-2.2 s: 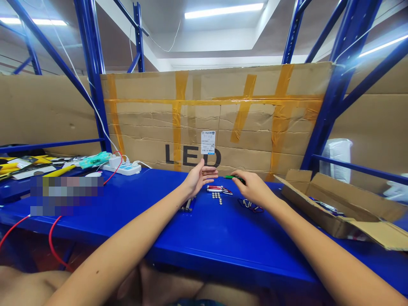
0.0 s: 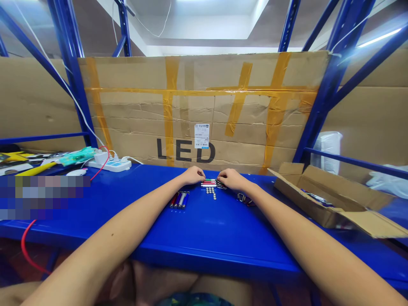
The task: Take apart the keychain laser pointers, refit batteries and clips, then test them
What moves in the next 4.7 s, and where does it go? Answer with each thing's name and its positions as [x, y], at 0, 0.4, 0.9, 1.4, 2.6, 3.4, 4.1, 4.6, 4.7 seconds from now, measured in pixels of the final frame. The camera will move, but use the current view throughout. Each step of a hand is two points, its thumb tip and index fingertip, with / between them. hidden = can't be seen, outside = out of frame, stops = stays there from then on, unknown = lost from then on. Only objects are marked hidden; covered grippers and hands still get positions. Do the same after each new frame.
blue laser pointer: [186, 199] [186, 199] [186, 199] [186, 199] [222, 192] [227, 185] [223, 186] [222, 179] [222, 179]
silver button battery: [214, 194] [214, 194] [214, 194] [214, 194] [214, 194] [213, 194] [213, 194] [219, 177] [220, 177]
left hand: [205, 180]/[206, 180] [204, 176]/[206, 177] [204, 185]/[208, 187] [187, 190]/[189, 191] [205, 203]/[203, 195] [214, 196]/[215, 200] [208, 199]/[209, 199] [217, 179]/[222, 180] [217, 179]/[222, 179]
right hand: [219, 179]/[217, 183] [219, 178]/[218, 182] [221, 180]/[220, 186] [222, 174]/[220, 180] [228, 199]/[223, 193] [230, 186]/[226, 185] [227, 191]/[224, 192] [223, 185]/[221, 187] [224, 184]/[221, 185]

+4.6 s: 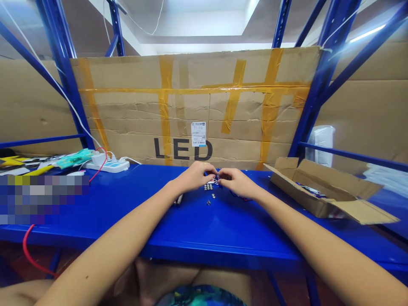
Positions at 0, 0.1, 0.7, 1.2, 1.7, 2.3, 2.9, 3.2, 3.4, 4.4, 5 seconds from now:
blue laser pointer: [219, 176] [219, 176] [221, 182] [220, 182] [221, 185] [221, 183] [221, 182] [220, 181] [220, 180] [218, 172] [221, 174]
small metal end cap: [208, 203] [208, 203] [208, 203] [208, 203] [208, 203] [208, 203] [208, 203] [208, 203] [208, 203] [213, 170] [214, 174]
silver button battery: [213, 195] [213, 195] [213, 194] [217, 181] hidden hidden hidden hidden hidden hidden hidden
silver button battery: [214, 197] [214, 197] [214, 197] [214, 197] [214, 197] [213, 196] [217, 181] [217, 180] [217, 180] hidden hidden
left hand: [214, 176]/[219, 177] [214, 176]/[219, 176] [210, 195]/[215, 198] [215, 182]/[217, 183] [211, 194]/[215, 196] [209, 196]/[213, 200] [216, 182]/[219, 183] [215, 182]/[218, 183] [212, 182]/[216, 184] [213, 175]/[214, 174] [213, 176]/[214, 177]
right hand: [220, 181]/[218, 183] [221, 180]/[218, 181] [226, 187]/[221, 189] [224, 188]/[221, 190] [228, 190]/[220, 190] [228, 189]/[222, 189] [224, 188]/[220, 189] [222, 186]/[219, 187] [222, 184]/[220, 186] [221, 178]/[212, 176] [221, 176]/[220, 178]

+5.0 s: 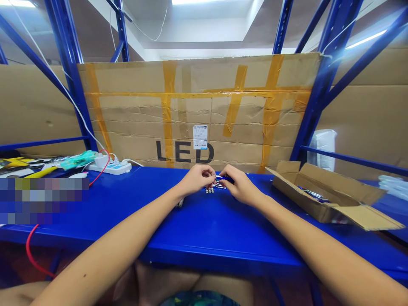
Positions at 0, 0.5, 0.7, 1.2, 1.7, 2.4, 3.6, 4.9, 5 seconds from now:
blue laser pointer: [222, 178] [223, 179] [222, 178] [222, 180] [218, 174] [204, 170] [214, 174] stops
carabiner clip: hidden hidden hidden hidden [236, 196] hidden [223, 176] stops
left hand: [215, 180]/[215, 181] [216, 181]/[217, 181] [218, 180]/[217, 181] [219, 183]/[219, 183] [216, 177]/[216, 177] [206, 159]/[206, 160] [219, 176]/[219, 178] [213, 172]/[212, 173] [214, 172]/[213, 173]

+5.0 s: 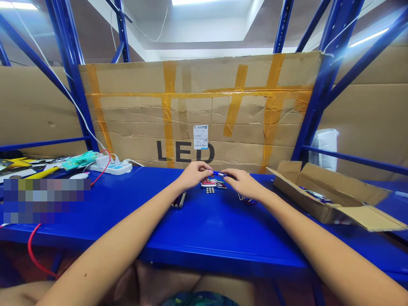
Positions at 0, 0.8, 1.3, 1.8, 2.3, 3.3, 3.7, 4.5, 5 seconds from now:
blue laser pointer: [217, 173] [228, 170] [230, 168] [229, 170] [230, 170] [230, 170] [233, 168] stops
left hand: [214, 172]/[213, 173] [190, 148]/[208, 159] [193, 150]/[207, 160] [195, 151]/[207, 159] [197, 151]/[210, 160] stops
right hand: [225, 177]/[219, 176] [229, 171]/[223, 173] [232, 169]/[225, 170] [230, 170]/[223, 172] [231, 171]/[223, 171] [231, 171]/[224, 171] [233, 168]/[228, 169] stops

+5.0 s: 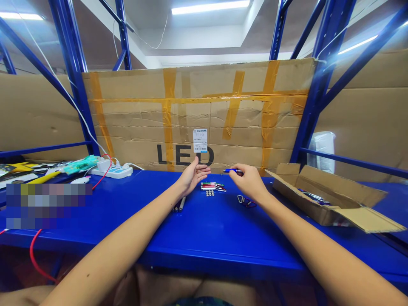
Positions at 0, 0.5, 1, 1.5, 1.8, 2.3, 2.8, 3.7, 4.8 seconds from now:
blue laser pointer: [232, 171] [232, 171] [233, 169] [226, 172] [214, 171] [212, 176] [210, 181] stops
silver laser pointer: [182, 204] [182, 204] [182, 204] [182, 204] [182, 204] [182, 204] [182, 204] [182, 204] [202, 203]
left hand: [197, 155]/[209, 166] [196, 155]/[209, 166] [197, 155]/[210, 166] [210, 165]/[214, 169] [209, 172]/[210, 172] [207, 177]/[209, 176] [204, 181]/[207, 180] [199, 180]/[201, 179] [196, 202]/[192, 194]
right hand: [231, 171]/[227, 173] [232, 171]/[227, 173] [232, 170]/[227, 172] [225, 172]/[220, 174] [217, 175]/[213, 172] [219, 176]/[217, 176] [218, 180]/[217, 182] [215, 178]/[216, 181] [207, 212]/[207, 211]

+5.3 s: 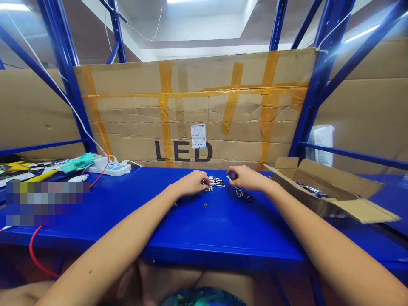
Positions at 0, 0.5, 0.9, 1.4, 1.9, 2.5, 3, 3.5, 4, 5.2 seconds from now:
silver laser pointer: [228, 178] [226, 182] [226, 182] [219, 183] [218, 182] [221, 188] [219, 184] stops
silver button battery: hidden hidden hidden [203, 188] [215, 182] hidden hidden hidden hidden hidden
silver button battery: [205, 189] [205, 189] [205, 189] [205, 189] [205, 189] [205, 191] [208, 181] [214, 181] hidden hidden
left hand: [207, 187]/[209, 188] [207, 189]/[209, 191] [204, 190]/[207, 192] [200, 191]/[202, 193] [214, 182]/[217, 183] [201, 191]/[208, 193] [205, 186]/[207, 187] [210, 183]/[215, 185] [203, 194]/[205, 196] [202, 205]/[205, 206]
right hand: [233, 183]/[227, 178] [229, 186]/[226, 184] [229, 186]/[225, 184] [224, 189]/[219, 189] [221, 190]/[218, 189] [225, 194]/[219, 192] [222, 191]/[218, 190] stops

